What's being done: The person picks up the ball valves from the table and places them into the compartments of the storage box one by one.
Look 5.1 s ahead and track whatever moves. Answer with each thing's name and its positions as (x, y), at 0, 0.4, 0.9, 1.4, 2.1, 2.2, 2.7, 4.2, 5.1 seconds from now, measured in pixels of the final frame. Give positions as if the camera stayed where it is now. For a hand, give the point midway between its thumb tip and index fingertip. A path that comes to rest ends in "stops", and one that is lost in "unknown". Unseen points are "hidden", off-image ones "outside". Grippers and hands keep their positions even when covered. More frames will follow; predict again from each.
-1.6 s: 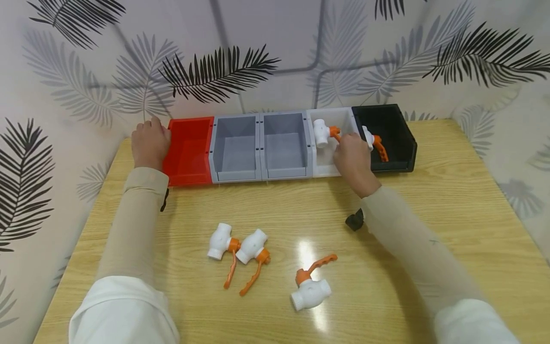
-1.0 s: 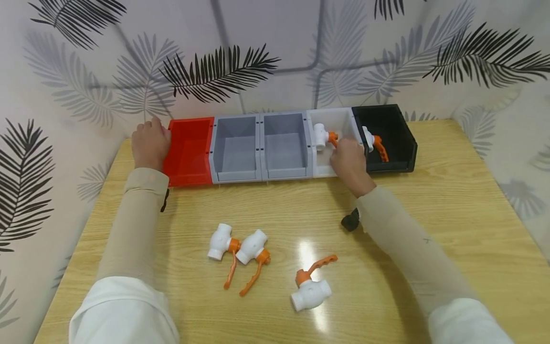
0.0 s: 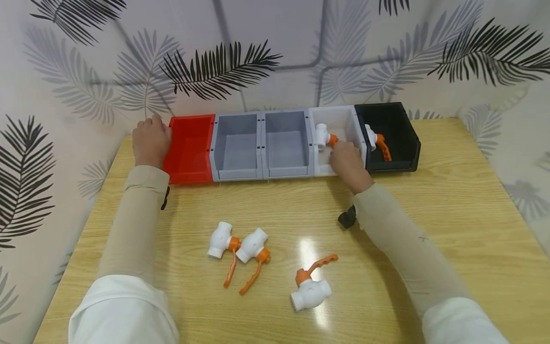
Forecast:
right hand: (331, 155) (332, 155) (332, 156) (329, 155) (326, 213) (326, 222) (328, 252) (319, 259) (319, 261)

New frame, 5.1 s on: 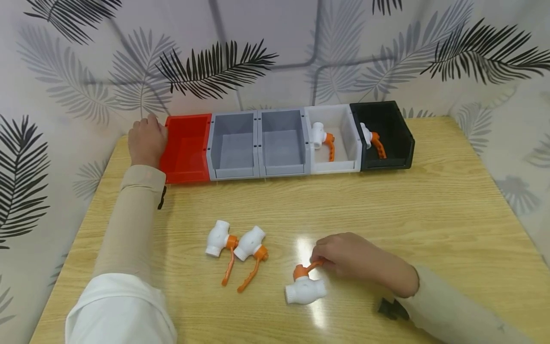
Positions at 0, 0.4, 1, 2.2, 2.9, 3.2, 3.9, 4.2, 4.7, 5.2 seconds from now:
white ball valve with orange handle: (304, 288) (302, 286) (298, 285) (291, 249) (279, 207) (279, 191) (283, 151) (281, 140) (278, 136) (273, 135)
right hand: (316, 258) (315, 259) (314, 261) (313, 233) (303, 204) (301, 194) (304, 161) (304, 150) (301, 146) (288, 146)

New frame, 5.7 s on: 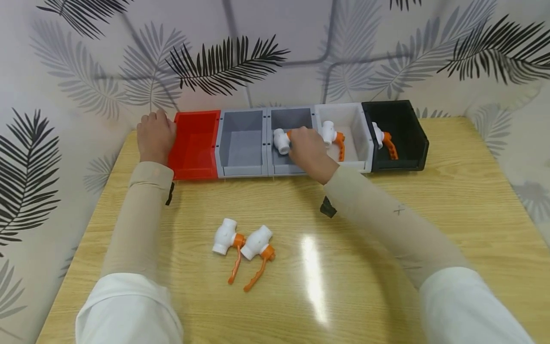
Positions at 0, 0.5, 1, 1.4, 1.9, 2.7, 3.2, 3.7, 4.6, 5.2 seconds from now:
right hand: (296, 150) (295, 150) (294, 151) (294, 154) (293, 156) (294, 160) (304, 182) (353, 189) (415, 139) (411, 115)

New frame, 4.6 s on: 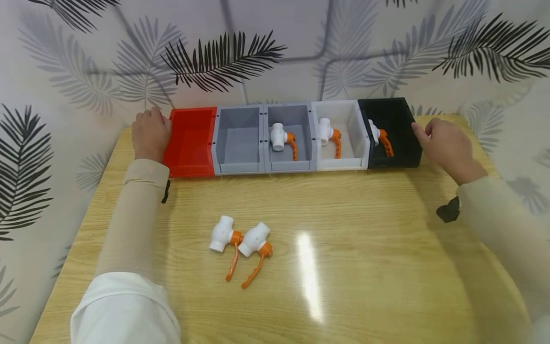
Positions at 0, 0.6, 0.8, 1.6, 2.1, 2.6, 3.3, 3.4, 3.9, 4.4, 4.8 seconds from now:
left hand: (171, 123) (171, 123) (172, 123) (172, 122) (173, 123) (174, 125) (192, 173) (198, 182) (241, 228) (259, 254) (260, 262)
right hand: (410, 137) (407, 113) (406, 110) (408, 110) stops

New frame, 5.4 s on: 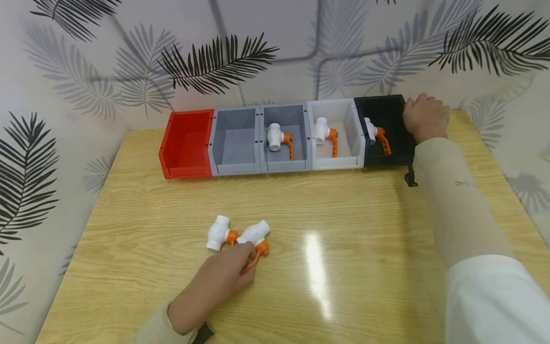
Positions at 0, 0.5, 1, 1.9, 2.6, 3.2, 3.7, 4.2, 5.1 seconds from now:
white ball valve with orange handle: (255, 236) (256, 236) (257, 234) (241, 199) (230, 142) (231, 116) (235, 124) (239, 129) (241, 133)
left hand: (254, 256) (248, 256) (249, 255) (240, 225) (238, 173) (241, 144) (243, 146) (246, 148) (248, 152)

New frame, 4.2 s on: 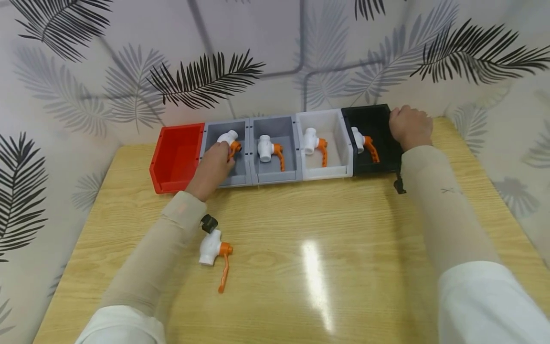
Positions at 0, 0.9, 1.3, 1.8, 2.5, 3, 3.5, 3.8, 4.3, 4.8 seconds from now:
left hand: (236, 159) (239, 163) (240, 165) (241, 168) (234, 169) (218, 215) (231, 253) (231, 252) (233, 260) (234, 264)

